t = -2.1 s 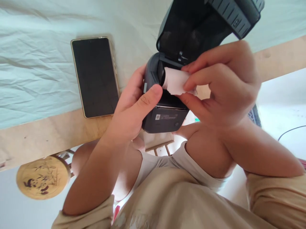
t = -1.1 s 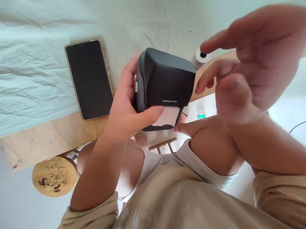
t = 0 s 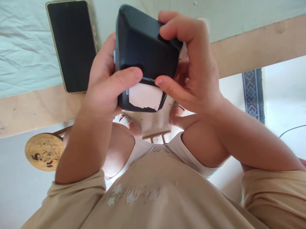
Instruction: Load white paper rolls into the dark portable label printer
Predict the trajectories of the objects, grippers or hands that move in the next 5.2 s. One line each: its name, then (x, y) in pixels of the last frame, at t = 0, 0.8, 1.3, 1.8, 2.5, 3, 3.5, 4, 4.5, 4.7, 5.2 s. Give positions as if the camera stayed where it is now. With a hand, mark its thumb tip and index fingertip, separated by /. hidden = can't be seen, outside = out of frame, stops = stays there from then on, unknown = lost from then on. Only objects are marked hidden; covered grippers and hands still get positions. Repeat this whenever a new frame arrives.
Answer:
dark portable label printer: (146, 57) (151, 54) (143, 54) (134, 54) (140, 58) (144, 56) (143, 57) (143, 55) (141, 54) (140, 57) (141, 48)
white paper roll with small core: (193, 33) (193, 33) (193, 33) (193, 33) (193, 33) (193, 33) (193, 33) (200, 23) (164, 31) (144, 35) (141, 60)
left hand: (142, 61)/(143, 41) (112, 33)/(138, 45) unknown
right hand: (158, 83)/(160, 36) (169, 86)/(166, 33) unknown

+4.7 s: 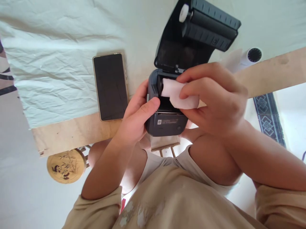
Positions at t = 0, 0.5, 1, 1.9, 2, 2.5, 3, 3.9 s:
dark portable label printer: (168, 99) (171, 94) (173, 94) (175, 98) stops
white paper roll with small core: (177, 91) (175, 108) (176, 109) hidden hidden hidden hidden (175, 106)
left hand: (157, 94)/(162, 79) (163, 104)/(163, 79) (172, 117)/(161, 70) (172, 105)/(163, 76) (172, 104)/(165, 79) (171, 102)/(167, 88) (148, 81)/(168, 87) (156, 90)/(169, 86)
right hand: (182, 98)/(183, 97) (178, 125)/(180, 129) (221, 76)/(256, 10) (180, 120)/(181, 72) (180, 120)/(181, 72) (181, 119)/(179, 73) (181, 119)/(183, 80) (209, 90)/(208, 86)

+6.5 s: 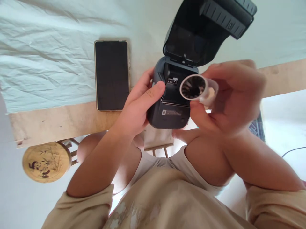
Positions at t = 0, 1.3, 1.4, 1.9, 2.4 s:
dark portable label printer: (173, 90) (178, 90) stops
left hand: (165, 78)/(173, 67) (177, 105)/(172, 73) (183, 105)/(173, 73) (180, 93)/(175, 78) (171, 80)/(174, 78)
right hand: (195, 100)/(194, 80) (253, 76)/(271, 40) (207, 96)/(212, 71) (185, 104)/(201, 74) (187, 105)/(201, 72)

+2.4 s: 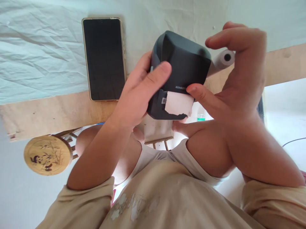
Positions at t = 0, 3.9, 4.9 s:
white paper roll with small core: (222, 61) (186, 67) (182, 89)
left hand: (170, 58)/(174, 58) (174, 60)/(173, 56) (173, 104)/(166, 40)
right hand: (188, 90)/(205, 50) (193, 75)/(193, 68) (253, 48)/(237, 24)

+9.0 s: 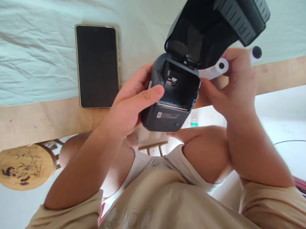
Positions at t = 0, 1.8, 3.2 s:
thin white paper roll with wide black core: (254, 55) (182, 75) hidden
white paper roll with small core: (214, 69) hidden (221, 71)
left hand: (164, 81)/(172, 64) (162, 79)/(171, 69) (167, 116)/(163, 63)
right hand: (204, 83)/(217, 58) (194, 93)/(191, 83) (224, 88)/(218, 55)

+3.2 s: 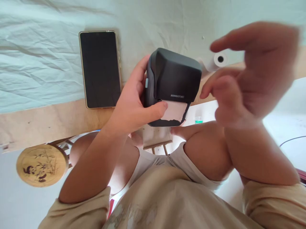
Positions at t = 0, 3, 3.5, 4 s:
dark portable label printer: (172, 85) (179, 93) stops
smartphone in clear case: (100, 69) hidden hidden (110, 78)
right hand: (218, 80)/(211, 47) (181, 110)/(181, 64) stops

